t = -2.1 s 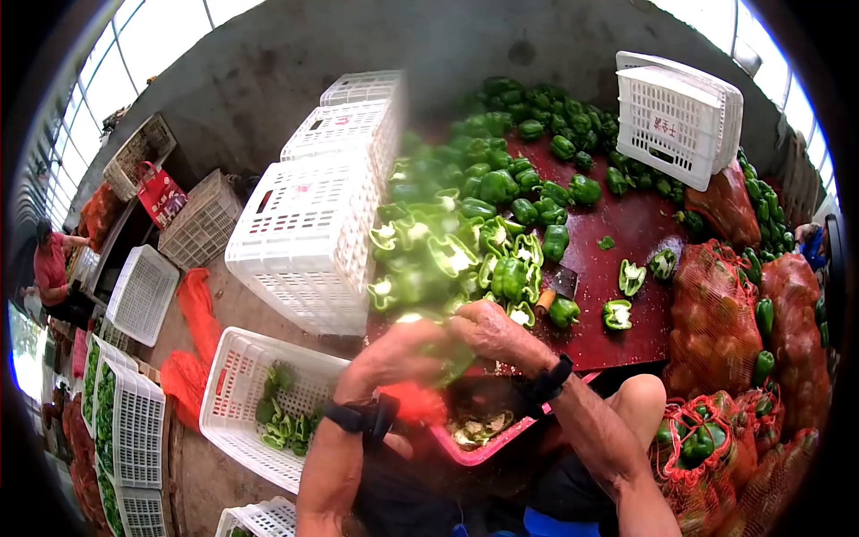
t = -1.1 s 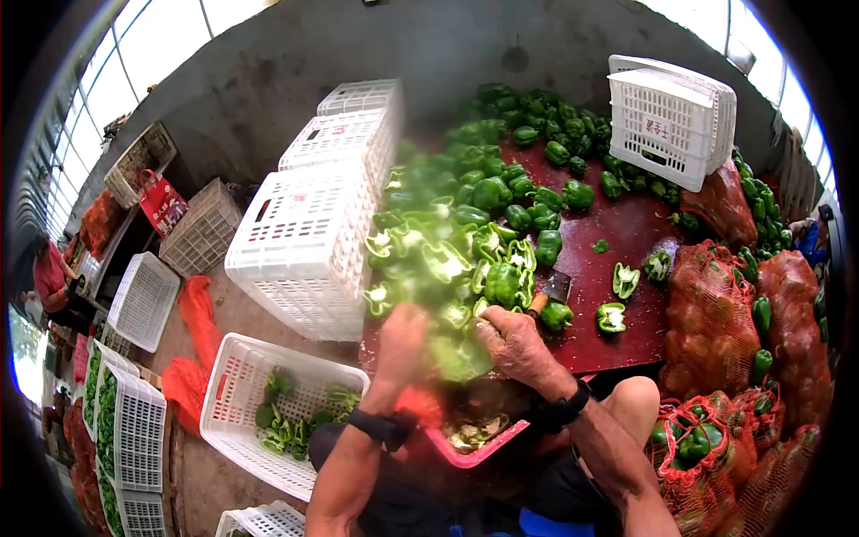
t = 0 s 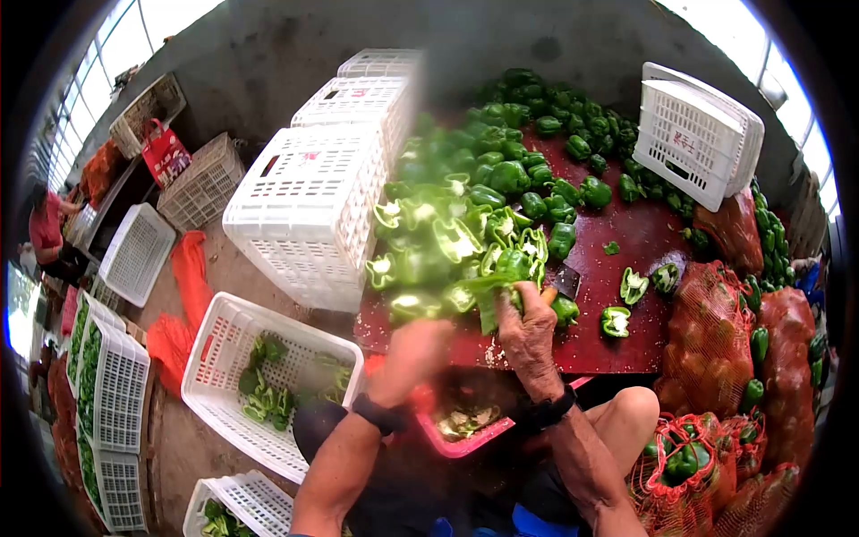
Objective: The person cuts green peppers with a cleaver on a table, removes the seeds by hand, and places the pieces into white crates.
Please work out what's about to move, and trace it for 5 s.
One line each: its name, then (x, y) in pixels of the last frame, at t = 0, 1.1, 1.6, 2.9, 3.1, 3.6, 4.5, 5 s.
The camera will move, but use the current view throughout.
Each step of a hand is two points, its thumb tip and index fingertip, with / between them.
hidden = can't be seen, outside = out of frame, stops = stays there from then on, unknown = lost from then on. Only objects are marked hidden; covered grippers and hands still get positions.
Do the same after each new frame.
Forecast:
cleaver with wooden handle: (562, 286) (562, 286) (562, 286) (588, 276) (631, 242) (616, 252) (602, 266) (595, 273)
bunch of green pepper pieces: (494, 295) (342, 324) hidden hidden hidden hidden hidden hidden
green pepper with stem: (565, 310) (565, 310) (565, 310) (565, 310) (565, 310) (565, 310) (570, 299) (581, 296)
left hand: (447, 343)/(450, 341) (475, 388)/(478, 379) (449, 326)/(456, 309) (531, 334)/(523, 324) (543, 327)/(538, 314) (557, 315)/(556, 300) (566, 318)/(566, 306) (567, 266)/(569, 256)
right hand: (500, 297)/(504, 292) (374, 333)/(367, 315) (498, 326)/(503, 318) (606, 274)/(597, 274) (658, 262)/(645, 255) (641, 277)/(642, 296) (571, 331)/(575, 337) (615, 293)/(615, 303)

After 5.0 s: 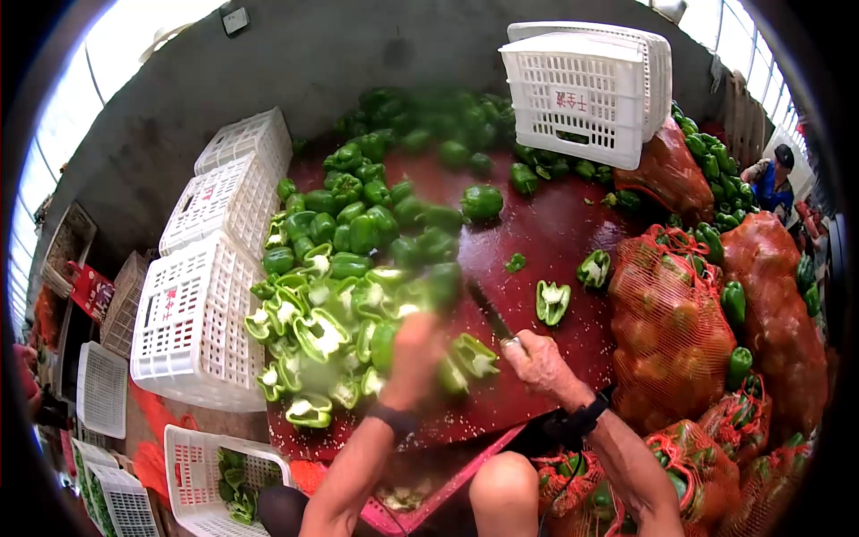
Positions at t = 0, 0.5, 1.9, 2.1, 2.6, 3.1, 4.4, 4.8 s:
cleaver with wooden handle: (490, 314) (489, 289) (470, 285) (480, 300) (479, 251) (451, 237) (467, 257) (439, 252)
dark green pepper: (440, 286) (466, 290) hidden hidden hidden hidden hidden hidden
round green pepper: (438, 246) (438, 246) (466, 280) (468, 278) hidden hidden hidden hidden
small green pepper: hidden hidden (403, 243) (403, 243) (403, 243) hidden (412, 248) (427, 254)
left hand: (439, 332)/(438, 321) (458, 286)/(453, 270) (453, 286)/(447, 277) (448, 285)/(444, 277) (430, 252)/(428, 244) (426, 239)/(427, 233) (400, 252)/(399, 241) (421, 248)/(415, 244)
right hand: (509, 346)/(515, 354) (504, 318)/(507, 328) (479, 309)/(482, 308) (491, 323)/(492, 322) (496, 276)/(504, 280) (469, 260)/(472, 262) (482, 282)/(490, 294) (449, 273)/(462, 285)

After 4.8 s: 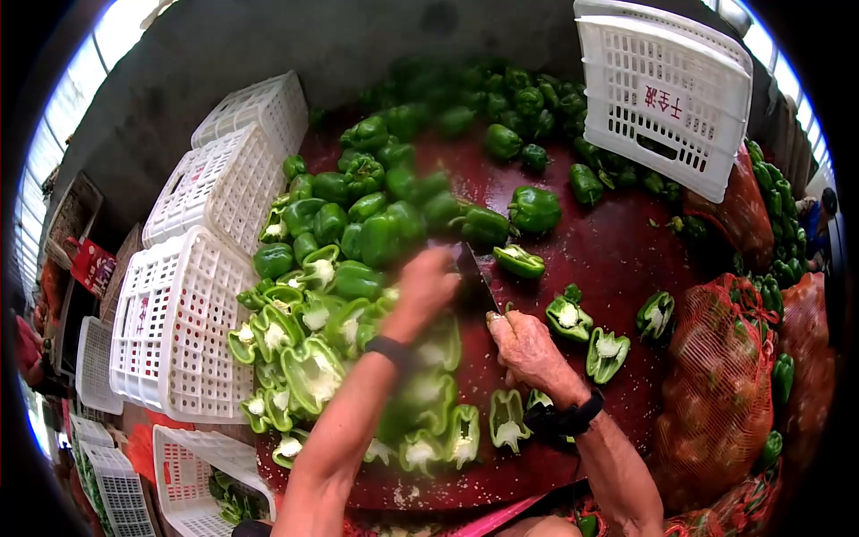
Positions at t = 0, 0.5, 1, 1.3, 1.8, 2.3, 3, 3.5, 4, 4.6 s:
cleaver with wooden handle: (479, 283) (485, 275) (468, 280) (486, 314) (509, 303) (516, 310) (516, 316) (492, 320) (516, 354) (543, 290)
smooth green pepper: (358, 281) (358, 281) (358, 281) (358, 281) (364, 281) (473, 312) (494, 322) (488, 313) (494, 325) hidden
oblong green pepper: (380, 239) (380, 239) (380, 239) (380, 239) (380, 239) (428, 259) (426, 269) (426, 269) (426, 269) (439, 269)
left hand: (455, 272)/(447, 264) (449, 274)/(454, 260) (449, 277)/(451, 266) (446, 277)/(455, 270) (349, 267)/(347, 255) (458, 304)/(465, 284) (478, 312)/(472, 305) (464, 317)/(464, 307) (463, 321)/(474, 308) (436, 262)/(431, 242)
right hand: (492, 320)/(505, 335) (511, 322)/(512, 323) (475, 301)/(486, 311) (504, 357)/(516, 351) (535, 338)/(549, 362) (536, 349)/(548, 365) (530, 361)/(537, 368) (492, 348)/(506, 357) (537, 394)/(542, 397) (563, 342)/(562, 351)

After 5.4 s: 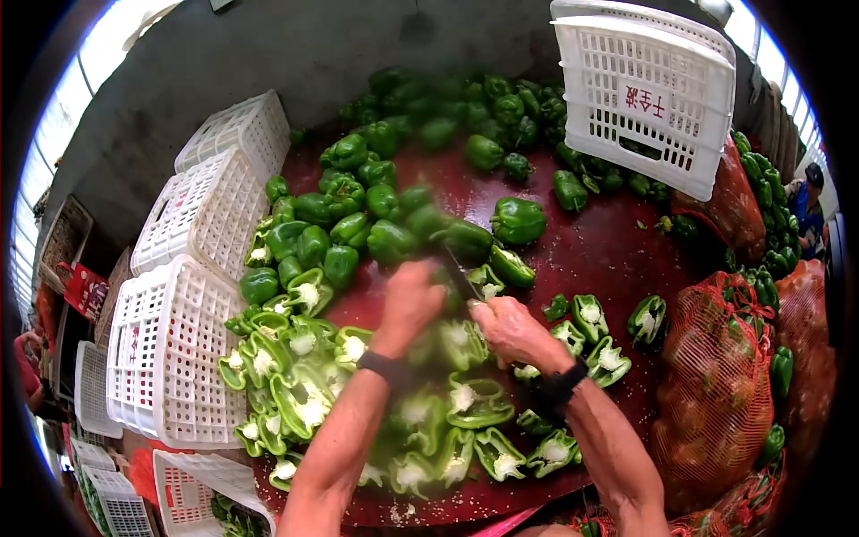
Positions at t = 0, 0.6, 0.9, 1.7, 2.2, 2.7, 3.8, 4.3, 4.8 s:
cleaver with wooden handle: (460, 281) (524, 240) (551, 222) (573, 260) (561, 263) (573, 271) hidden (558, 276) (523, 246)
large blocky green pepper: (518, 222) (518, 222) (518, 222) (533, 255) (544, 257) (546, 255) (547, 239) (551, 250) (549, 249)
left hand: (438, 285)/(430, 269) (404, 283)/(405, 268) (447, 258)/(450, 239) (513, 262)/(512, 247) (532, 252)/(528, 230) (533, 252)/(528, 238) (541, 244)/(531, 238) (533, 250)/(529, 238) (456, 234)/(454, 221)
right hand: (470, 310)/(485, 323) (483, 352)/(489, 357) (550, 253)/(560, 260) (585, 310)/(588, 302) (575, 301)/(573, 312) (574, 293)/(581, 303) (548, 276)/(552, 278) (552, 329)/(565, 313) (546, 284)/(554, 291)

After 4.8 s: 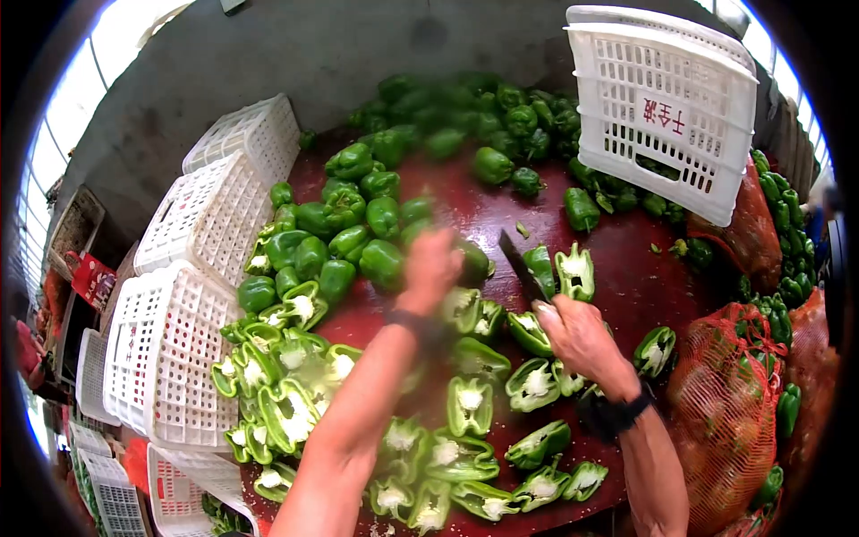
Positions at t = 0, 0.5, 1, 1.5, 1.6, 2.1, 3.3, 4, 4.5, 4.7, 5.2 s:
cleaver with wooden handle: (523, 273) (507, 296) (491, 272) (473, 276) (476, 278) (519, 323) (396, 259) (408, 287) (378, 279) (358, 272) (346, 271)
long dark green pepper: (468, 263) (470, 282) (480, 290) (471, 285) (475, 288) (495, 299) (505, 299) stops
left hand: (456, 254)/(455, 240) (453, 270)/(448, 263) (462, 272)/(456, 266) (458, 275)/(452, 265) (461, 282)/(455, 271) (469, 295)/(465, 283) (369, 251)/(365, 249) (375, 267)/(368, 257) (323, 267)/(321, 258) (327, 273)/(325, 264) (326, 274)/(322, 271)
right hand: (546, 316)/(554, 323) (535, 338)/(537, 336) (524, 333)/(518, 307) (491, 328)/(491, 310) (502, 341)/(497, 314) (539, 346)/(551, 354) (413, 296)/(411, 288) (428, 317)/(435, 321) (401, 329)/(409, 320) (378, 336)/(376, 313) (371, 362)/(359, 312)

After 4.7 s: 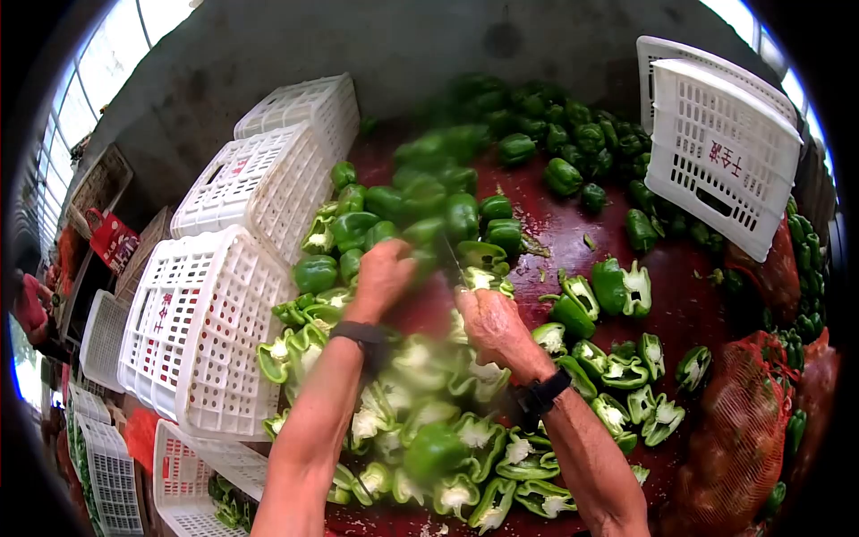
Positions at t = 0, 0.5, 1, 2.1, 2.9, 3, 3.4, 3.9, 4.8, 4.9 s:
cleaver with wooden handle: (452, 263) (440, 261) (423, 278) (395, 273) (400, 287) (418, 291) (374, 262) (368, 273) (389, 235) (389, 236)
green bell pepper: hidden hidden hidden (352, 232) (352, 232) (352, 232) (352, 232) (352, 232) (389, 239) (388, 240)
left hand: (408, 261)/(406, 251) (409, 261)/(403, 257) (400, 262)/(396, 260) (357, 276)/(354, 266) (352, 276)/(346, 268) (352, 276)/(347, 268) (352, 277)/(345, 269) (351, 276)/(346, 270) (371, 239)/(370, 235) (370, 240)/(370, 236)
right hand: (467, 330)/(466, 307) (456, 357)/(449, 304) (432, 325)/(431, 305) (412, 316)/(411, 310) (429, 322)/(436, 310) (446, 317)/(468, 321) (395, 302)/(396, 297) (381, 320)/(383, 306) (392, 286)/(402, 273) (396, 286)/(404, 277)

